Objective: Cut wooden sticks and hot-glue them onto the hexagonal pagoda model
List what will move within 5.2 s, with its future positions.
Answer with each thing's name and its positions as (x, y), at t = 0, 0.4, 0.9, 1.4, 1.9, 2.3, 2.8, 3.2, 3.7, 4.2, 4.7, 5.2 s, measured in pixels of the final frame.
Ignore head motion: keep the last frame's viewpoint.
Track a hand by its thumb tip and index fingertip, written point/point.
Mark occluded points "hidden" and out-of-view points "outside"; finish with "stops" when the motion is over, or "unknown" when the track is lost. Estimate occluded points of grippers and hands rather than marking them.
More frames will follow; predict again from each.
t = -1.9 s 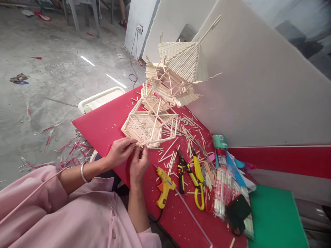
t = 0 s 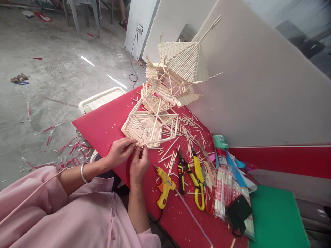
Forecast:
left hand: (134, 144)/(138, 144) (134, 144)/(137, 144) (134, 144)/(138, 143) (134, 144)/(138, 144) (134, 144)/(138, 143) (134, 144)/(138, 143) (134, 144)/(138, 143) (134, 144)/(137, 143) (134, 141)/(135, 138) (131, 141)/(134, 139) (126, 142)/(129, 140) (117, 138)/(120, 138)

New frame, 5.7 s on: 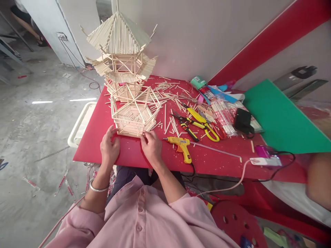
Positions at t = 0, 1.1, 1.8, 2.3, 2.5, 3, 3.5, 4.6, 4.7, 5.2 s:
thin wooden stick: (174, 125) (175, 120) (156, 138) (139, 140) (137, 138) (137, 136) stops
left hand: (115, 140)/(113, 125) (126, 143)/(128, 140) (144, 146)/(144, 146) (133, 137)/(134, 145) (134, 136)/(135, 142) (133, 134)/(133, 143) stops
right hand: (142, 135)/(141, 132) (172, 128)/(168, 125) (163, 138)/(161, 138) (146, 141)/(144, 141) (145, 140)/(142, 139) (144, 138)/(144, 138) (144, 138)/(143, 138) stops

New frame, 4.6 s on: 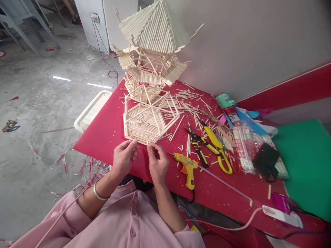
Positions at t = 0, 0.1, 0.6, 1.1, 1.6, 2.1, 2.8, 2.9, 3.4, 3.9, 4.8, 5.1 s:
thin wooden stick: (141, 143) (141, 143) (141, 143) (141, 143) (141, 142) (141, 143) (139, 145) (138, 146) (153, 160) (158, 154) (142, 145) (142, 142)
left hand: (138, 140)/(137, 147) (138, 140)/(137, 147) (138, 140)/(137, 147) (138, 140)/(137, 147) (139, 140)/(137, 146) (139, 140)/(137, 147) (138, 144)/(137, 151) (138, 144)/(138, 151) (155, 159)/(152, 165) (160, 156)/(158, 157) (140, 142)/(138, 149) (139, 139)/(137, 146)
right hand: (149, 146)/(148, 144) (149, 146)/(148, 144) (149, 146)/(148, 144) (150, 146)/(148, 144) (149, 146)/(148, 144) (150, 146)/(148, 144) (190, 145)/(188, 144) (190, 144)/(188, 144) (190, 145)/(187, 143) (186, 144)/(182, 141) (149, 149)/(149, 147) (150, 149)/(153, 144)

